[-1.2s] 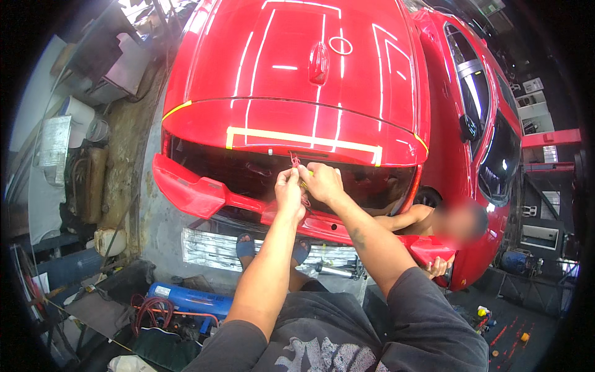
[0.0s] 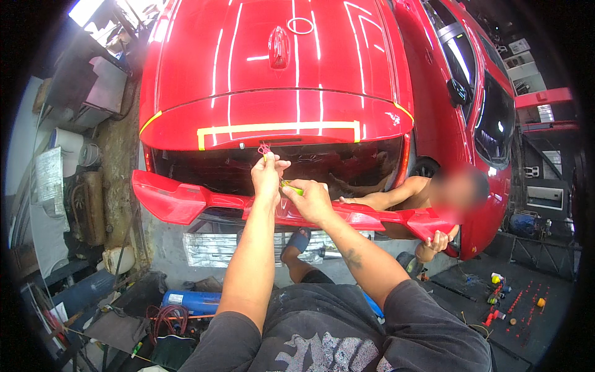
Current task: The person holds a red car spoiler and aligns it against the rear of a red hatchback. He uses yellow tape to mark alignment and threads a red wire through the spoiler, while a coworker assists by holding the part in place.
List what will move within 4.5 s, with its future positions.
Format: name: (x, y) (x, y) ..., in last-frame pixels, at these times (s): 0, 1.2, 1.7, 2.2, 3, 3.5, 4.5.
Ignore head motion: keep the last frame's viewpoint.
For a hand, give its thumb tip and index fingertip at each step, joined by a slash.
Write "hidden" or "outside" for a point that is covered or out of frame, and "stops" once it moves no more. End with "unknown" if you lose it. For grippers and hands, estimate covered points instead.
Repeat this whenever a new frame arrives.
roll of yellow tape: (295, 189) (298, 172) (297, 173) (293, 176) (285, 186) (277, 182) (292, 175)
red wire bundle: (269, 161) (273, 170) (274, 171) (270, 176) (278, 180) (283, 179) (275, 176)
left hand: (270, 152)/(277, 157) (285, 175)/(284, 173) (279, 173)/(285, 177) (280, 180)/(277, 174) (272, 180)/(275, 174) (278, 177)/(282, 175) (285, 183)/(284, 181)
right hand: (286, 190)/(288, 188) (297, 189)/(295, 178) (292, 177)/(293, 168) (289, 172)/(292, 170) (287, 181)/(285, 173) (281, 180)/(282, 177) (285, 189)/(288, 175)

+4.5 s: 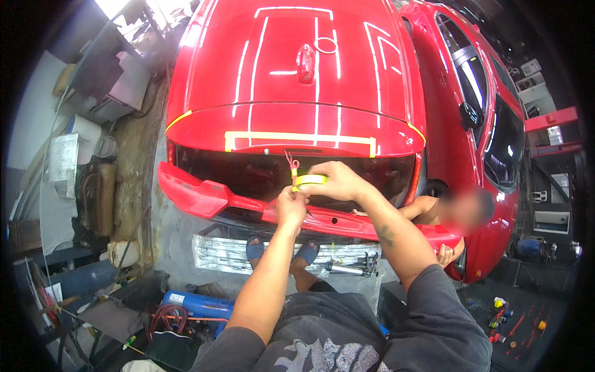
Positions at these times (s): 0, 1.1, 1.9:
roll of yellow tape: (312, 180) hidden (282, 184)
left hand: (304, 189)/(302, 187) (291, 191)/(297, 188) (300, 186)/(301, 182)
right hand: (305, 192)/(308, 180) (301, 193)/(311, 192) (304, 175)/(307, 159)

